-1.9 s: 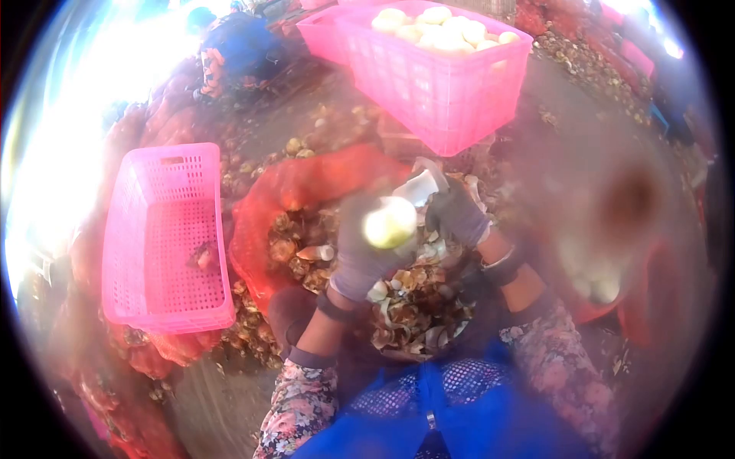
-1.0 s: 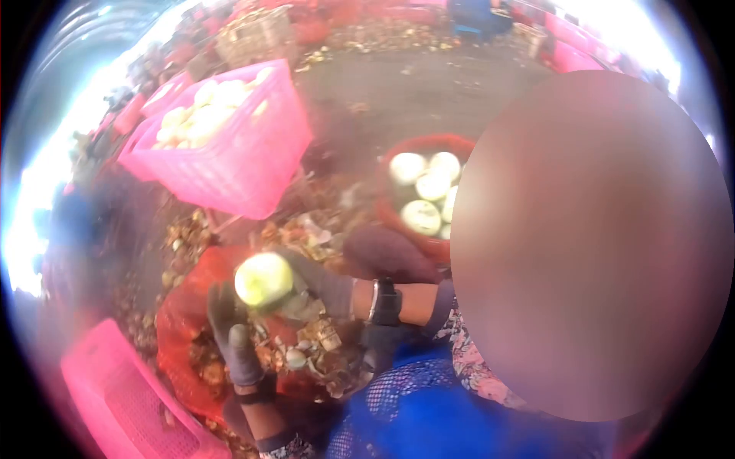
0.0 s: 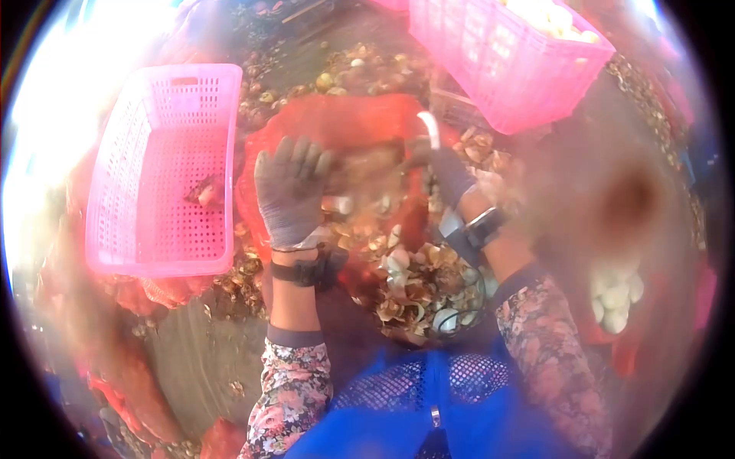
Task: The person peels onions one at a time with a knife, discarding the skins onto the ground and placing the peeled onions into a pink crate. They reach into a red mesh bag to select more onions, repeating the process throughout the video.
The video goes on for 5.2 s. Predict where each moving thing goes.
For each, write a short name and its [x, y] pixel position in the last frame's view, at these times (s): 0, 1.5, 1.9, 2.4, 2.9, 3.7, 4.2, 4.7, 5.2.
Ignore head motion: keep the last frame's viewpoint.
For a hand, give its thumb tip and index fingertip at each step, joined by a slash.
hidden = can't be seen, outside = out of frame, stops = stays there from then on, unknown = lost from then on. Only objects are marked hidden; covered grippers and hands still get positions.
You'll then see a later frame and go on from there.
small curved knife: [430, 130] hidden [403, 174] [423, 182] [451, 196] hidden hidden hidden hidden
golden onion: hidden [310, 203] [300, 176] [402, 179] [409, 188] [422, 204] [424, 228] [439, 222] [372, 204]
left hand: [266, 165]/[297, 145] [214, 186]/[233, 165] [277, 165]/[291, 147] [413, 199]/[399, 143] [422, 210]/[408, 153] [448, 220]/[444, 176] [405, 228]/[432, 185] [423, 206]/[448, 179] [344, 194]/[393, 168]
right hand: [427, 159]/[416, 149] [323, 194]/[312, 178] [391, 182]/[391, 191] [456, 200]/[435, 189] [456, 216]/[441, 185] [465, 194]/[447, 172] [460, 234]/[438, 208] [492, 181]/[483, 190] [492, 170]/[478, 175]

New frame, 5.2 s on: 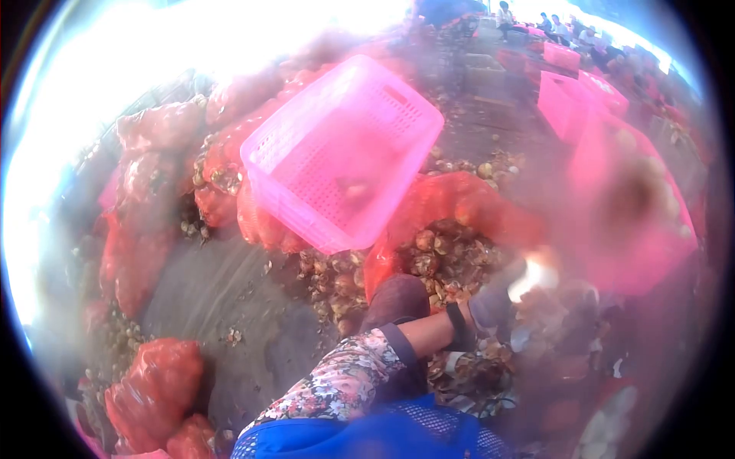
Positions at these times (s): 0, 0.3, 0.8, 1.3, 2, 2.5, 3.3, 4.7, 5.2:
small curved knife: hidden hidden [565, 295] [544, 303] hidden hidden [558, 301] [545, 310] [566, 296]
golden onion: [531, 275] [528, 269] [541, 276] [540, 285] [547, 303] [556, 313] [545, 302] [539, 288] [547, 295]
left hand: [522, 261]/[551, 263] [522, 250]/[542, 253] [548, 300]/[549, 253] [548, 309]/[545, 265] [541, 296]/[555, 298] [553, 300]/[558, 308] [547, 322]/[555, 280] [544, 310]/[545, 259] [551, 320]/[559, 266]
right hand: [581, 300]/[571, 299] [543, 305]/[541, 291] [559, 302]/[558, 281] [532, 305]/[533, 289] [550, 317]/[548, 289] [567, 310]/[572, 296] [554, 307]/[558, 287] stops

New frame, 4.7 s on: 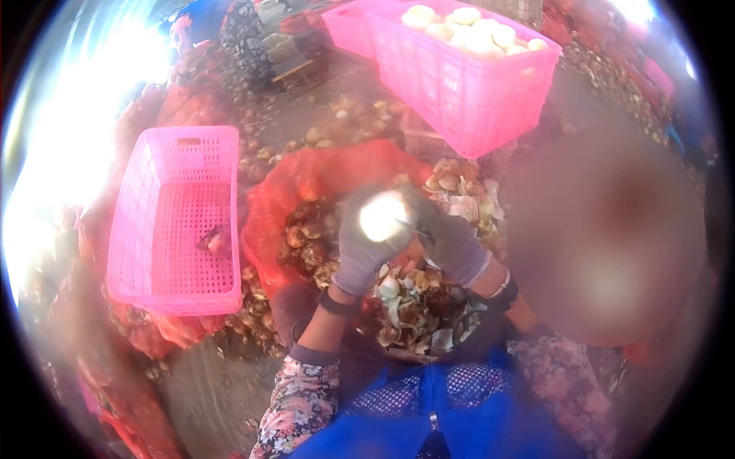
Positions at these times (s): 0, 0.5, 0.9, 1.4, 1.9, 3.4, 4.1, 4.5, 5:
small curved knife: [413, 227] [424, 199] [430, 197] [436, 195] [436, 201] [458, 180] [565, 171] [411, 216] hidden
left hand: [408, 232]/[371, 185] [419, 238]/[386, 183] [413, 234]/[390, 198] [414, 238]/[400, 191] [408, 225]/[388, 195] [375, 211]/[390, 194] [379, 206]/[385, 182] [287, 230]/[307, 204] [273, 245]/[296, 216]
right hand: [424, 223]/[409, 192] [418, 222]/[405, 195] [415, 230]/[408, 202] [426, 225]/[420, 222] [423, 215]/[416, 194] [477, 193]/[458, 192] [552, 175]/[535, 172] [407, 237]/[398, 237] [354, 284]/[350, 283]

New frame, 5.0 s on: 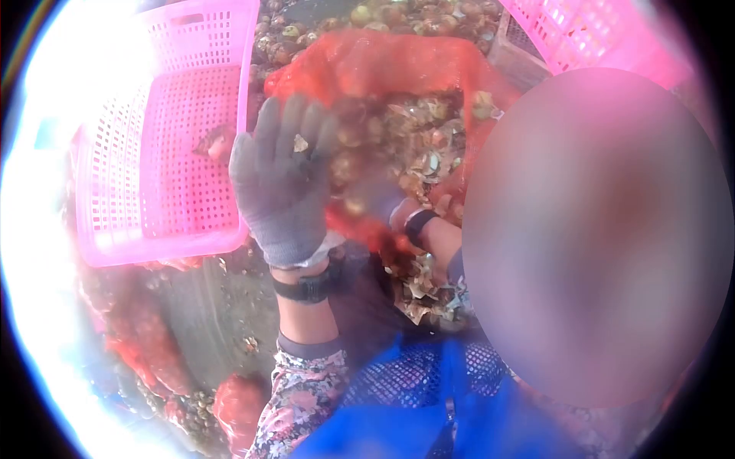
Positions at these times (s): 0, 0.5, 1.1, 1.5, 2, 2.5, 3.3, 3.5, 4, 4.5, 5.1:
small curved knife: hidden hidden [368, 166] [464, 76] [590, 106] [505, 146] [513, 147] [510, 153] hidden hidden [634, 126]
large yellowish onion: [355, 203] [349, 204] [354, 188] [434, 131] [494, 139] [463, 112] [475, 125] [473, 134] [505, 164] [496, 178] [498, 184]
left hand: [230, 146]/[273, 99] [238, 130]/[277, 97] [262, 123]/[294, 98] [449, 160]/[419, 91] [489, 166]/[502, 104] [472, 124]/[480, 94] [496, 147]/[456, 81] [497, 161]/[443, 67] [470, 127]/[507, 110] [441, 137]/[511, 120] [466, 159]/[505, 135]
right hand: [363, 194]/[358, 192] [349, 207]/[354, 195] [357, 187]/[357, 173] [455, 108]/[441, 92] [561, 174]/[543, 125] [507, 165]/[498, 112] [504, 163]/[493, 109] [508, 162]/[500, 101] [512, 134]/[501, 91] [532, 209]/[497, 132] [584, 140]/[589, 101]

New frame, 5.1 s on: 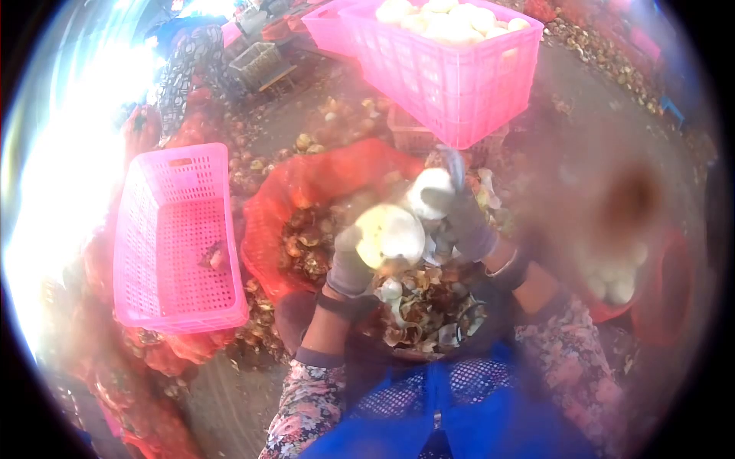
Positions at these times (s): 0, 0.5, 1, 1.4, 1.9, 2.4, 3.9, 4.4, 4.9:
small curved knife: [455, 168] [481, 159] [444, 193] [414, 219] hidden hidden hidden hidden hidden
large yellowish onion: [388, 236] [358, 210] [376, 215] [366, 213] [372, 222] [396, 235] [398, 227] [382, 218] [401, 235]
left hand: [362, 230]/[395, 211] [336, 206]/[371, 189] [362, 213]/[373, 192] [389, 224]/[362, 187] [407, 231]/[367, 198] [407, 254]/[397, 200] [415, 244]/[397, 203] [402, 233]/[375, 195] [409, 243]/[388, 212]
right hand: [425, 194]/[420, 174] [456, 157]/[441, 169] [411, 209]/[389, 205] [404, 225]/[393, 193] [393, 220]/[388, 184] [420, 204]/[410, 175] [419, 214]/[411, 177] [420, 208]/[409, 225] [406, 236]/[400, 204]

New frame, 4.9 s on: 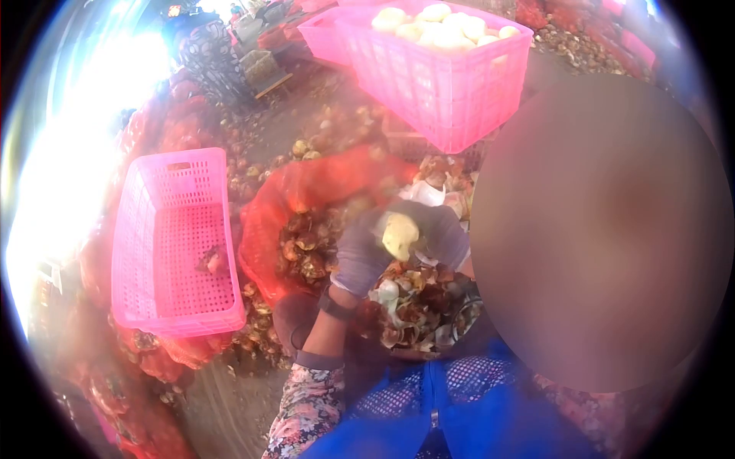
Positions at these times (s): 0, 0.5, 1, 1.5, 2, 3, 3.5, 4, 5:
small curved knife: hidden hidden hidden [557, 157] hidden hidden hidden hidden [379, 216]
large yellowish onion: [397, 234] [350, 208] [473, 196] hidden hidden hidden hidden hidden hidden
brown onion: hidden hidden hidden hidden hidden hidden hidden [311, 273] [341, 227]
left hand: [405, 242]/[384, 212] [344, 216]/[349, 195] [391, 233]/[379, 195] [363, 219]/[368, 201] [275, 222]/[285, 207] [234, 241]/[243, 224] [230, 248]/[240, 228] [231, 247]/[242, 227] [333, 243]/[350, 211]
right hand: [402, 235]/[395, 204] [459, 188]/[468, 160] [502, 176]/[476, 194] [540, 171]/[525, 167] [367, 229]/[371, 221] [364, 236]/[364, 226] [315, 265]/[324, 252] [315, 274]/[317, 262] [387, 228]/[385, 225]

